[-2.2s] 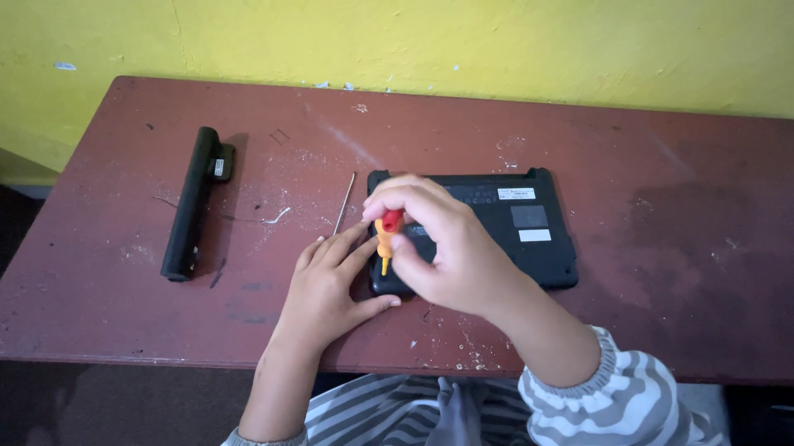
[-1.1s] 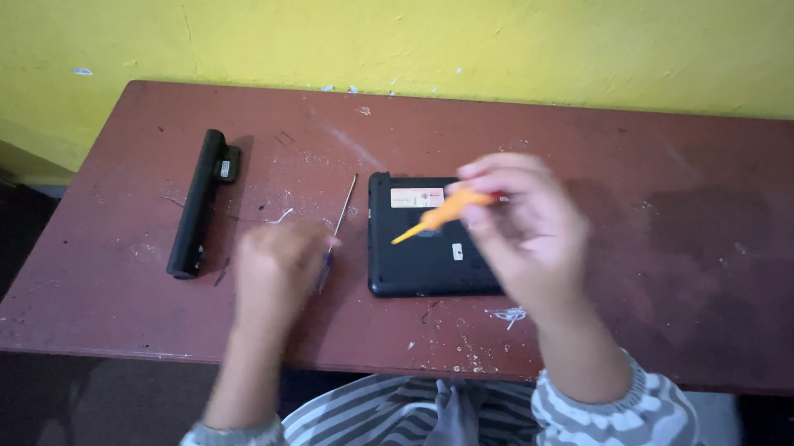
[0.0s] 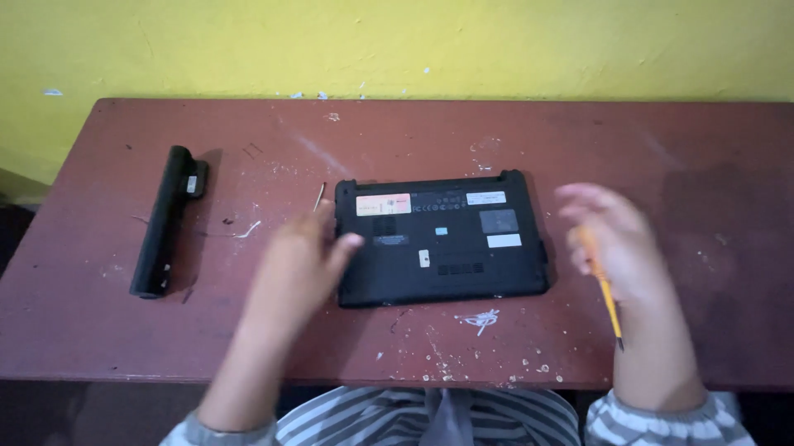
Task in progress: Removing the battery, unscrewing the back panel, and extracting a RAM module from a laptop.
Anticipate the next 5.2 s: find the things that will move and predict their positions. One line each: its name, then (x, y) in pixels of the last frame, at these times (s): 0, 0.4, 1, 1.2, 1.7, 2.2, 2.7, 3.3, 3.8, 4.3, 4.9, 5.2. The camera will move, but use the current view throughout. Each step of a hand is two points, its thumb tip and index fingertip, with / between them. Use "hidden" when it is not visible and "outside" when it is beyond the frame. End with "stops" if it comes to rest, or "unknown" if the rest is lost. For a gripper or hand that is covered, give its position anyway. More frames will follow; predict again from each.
black laptop: (440, 240) (442, 241) (438, 239) (439, 244) (442, 282) stops
orange screwdriver with red cap: (602, 279) (567, 276) (577, 283) (577, 287) (581, 309) (569, 278) (559, 279) (562, 269) (560, 270) (525, 275) (541, 289) (547, 306)
small black memory cover panel: (459, 266) (459, 266) (465, 284) (462, 283) (468, 311) stops
left hand: (356, 240)/(331, 205) (398, 233)/(342, 198) (378, 232)/(328, 199) (389, 227)/(329, 191) (387, 261)/(332, 241) (451, 323)/(434, 253) (449, 322)/(433, 253) (449, 322)/(432, 252) (449, 321)/(432, 254) (448, 322)/(432, 254) (453, 321)/(437, 255) (455, 323)/(438, 258)
right hand: (581, 223)/(565, 195) (508, 240)/(529, 209) (526, 253)/(562, 207) (520, 257)/(552, 216) (528, 290)/(549, 251) (571, 287)/(607, 264) (553, 279)/(587, 259) (565, 246)/(602, 234) (564, 244)/(596, 235) (529, 267)/(535, 250) (556, 278)/(559, 262) (556, 279)/(563, 269)

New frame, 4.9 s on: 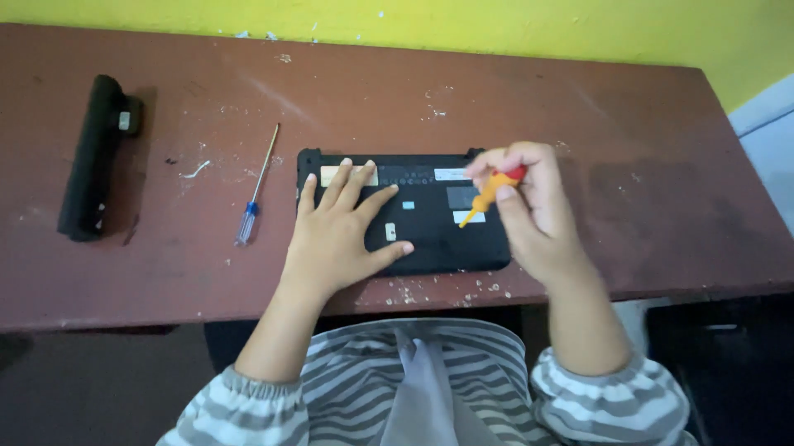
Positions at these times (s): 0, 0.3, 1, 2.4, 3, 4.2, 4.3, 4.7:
orange screwdriver with red cap: (489, 196) (494, 209) (505, 191) (488, 173) (481, 182) (476, 173) (480, 181) (483, 177)
right hand: (502, 184)/(504, 170) (502, 182)/(507, 175) (529, 169)/(537, 161) (521, 163)/(511, 158) (493, 183)/(497, 176) (509, 171)/(497, 163) (484, 180)/(502, 170) (493, 178)/(506, 165)

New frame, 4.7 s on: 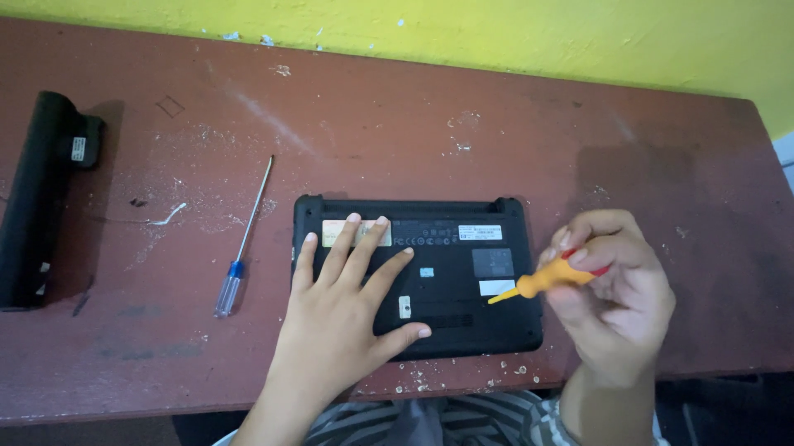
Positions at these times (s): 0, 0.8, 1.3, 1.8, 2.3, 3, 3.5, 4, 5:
orange screwdriver with red cap: (542, 280) (465, 276) (463, 272) (422, 306) (422, 288) (425, 287) (446, 287) (460, 288) (442, 298)
right hand: (557, 285)/(575, 270) (500, 277)/(507, 250) (499, 272)/(504, 244) (419, 313)/(409, 300) (442, 283)/(416, 271) (438, 301)/(447, 293) (456, 285)/(452, 290) (451, 301)/(451, 280) (446, 318)/(433, 296)

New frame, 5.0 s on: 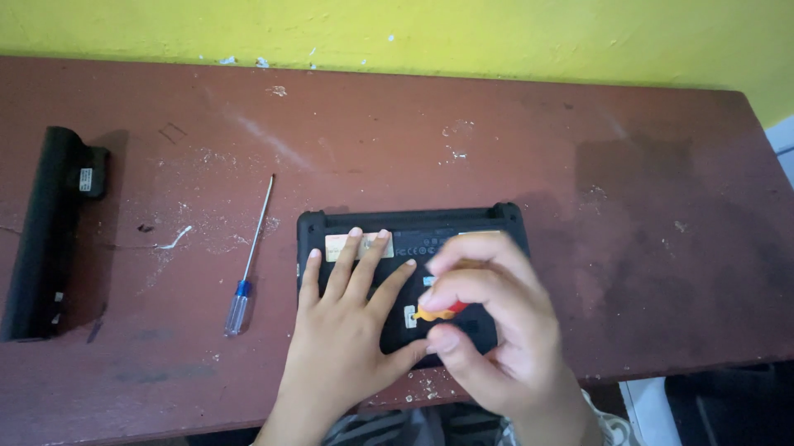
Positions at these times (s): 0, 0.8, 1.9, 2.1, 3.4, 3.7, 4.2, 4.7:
orange screwdriver with red cap: (437, 310) (442, 305) (447, 301) (451, 309) (562, 235) (574, 233) stops
blue clear-handled screwdriver: (252, 256) (252, 256) (252, 256) (252, 256) (254, 259) (298, 256) (668, 343) (633, 284)
left hand: (434, 340)/(412, 265) (436, 347)/(409, 266) (441, 358)/(420, 273) (440, 359)/(418, 273) (242, 295)/(240, 276) (281, 299)/(280, 313) (513, 407)/(477, 314) (445, 344)/(421, 288)
right hand: (443, 328)/(431, 306) (481, 296)/(440, 291) (464, 299)/(437, 284) (459, 322)/(448, 302) (574, 266)/(584, 255) (607, 308)/(606, 332) (663, 338)/(622, 319) (592, 287)/(607, 285)

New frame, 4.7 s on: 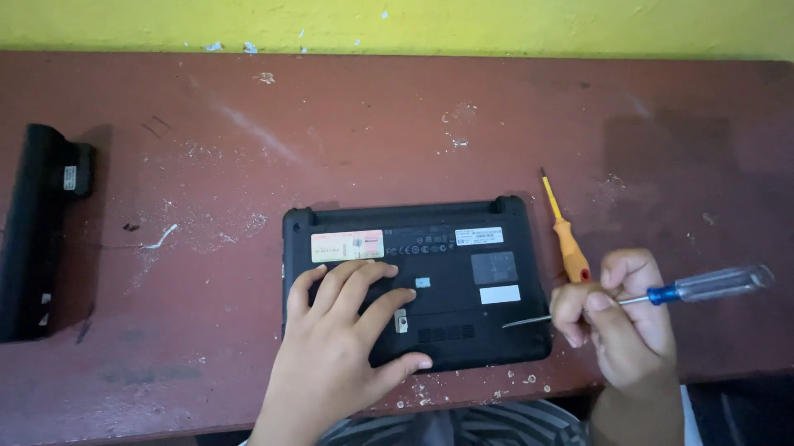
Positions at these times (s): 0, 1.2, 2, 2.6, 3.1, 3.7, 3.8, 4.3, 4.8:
orange screwdriver with red cap: (564, 232) (564, 232) (564, 232) (564, 232) (564, 232) (564, 232) (564, 232) (582, 237) (566, 225)
blue clear-handled screwdriver: (639, 300) (603, 299) (607, 285) (595, 280) (601, 281) (592, 269) (591, 266) (590, 222) (590, 222)
small black memory cover panel: (444, 330) (446, 331) (346, 359) (181, 232) (155, 226) (127, 231) stops
left hand: (431, 356)/(406, 296) (427, 357)/(409, 304) (376, 350)/(366, 345) (185, 277)/(167, 267) (190, 280)/(172, 252) (210, 288)/(179, 253) (238, 306)/(207, 260) (373, 384)/(333, 267) (373, 379)/(336, 275)
right hand: (594, 298)/(612, 296) (583, 292)/(594, 295) (595, 267)/(599, 291) (585, 275)/(581, 286) (593, 270)/(587, 277) (616, 281)/(587, 268) (620, 285)/(586, 265) (605, 274)/(609, 268) (581, 244)/(578, 227)

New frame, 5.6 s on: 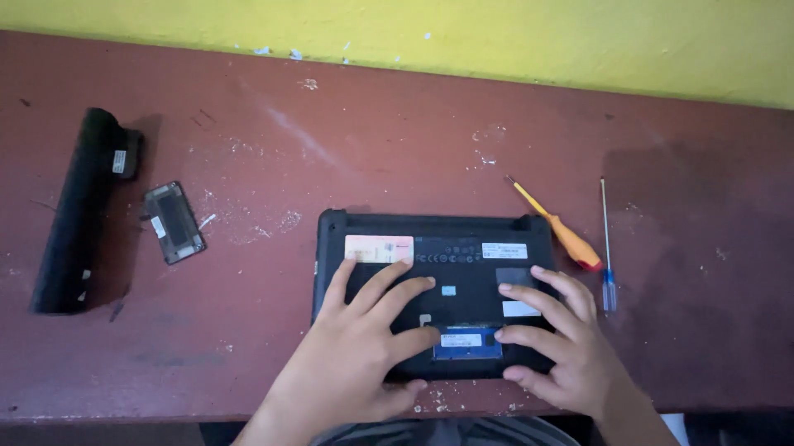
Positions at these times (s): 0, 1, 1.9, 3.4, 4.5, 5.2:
black laptop: (437, 296) (437, 296) (437, 296) (437, 296) (447, 290) (446, 342)
blue RAM module: (466, 343) (469, 344) (329, 241) (161, 228) (153, 237) (153, 237)
left hand: (415, 385)/(432, 344) (437, 388)/(438, 343) (310, 254)/(305, 252) (182, 234)/(133, 213) (369, 312)/(298, 228) (373, 381)/(275, 321)
right hand: (506, 370)/(501, 339) (489, 382)/(508, 347) (489, 390)/(527, 337) (491, 388)/(524, 341) (538, 325)/(594, 309) (603, 280)/(591, 262)

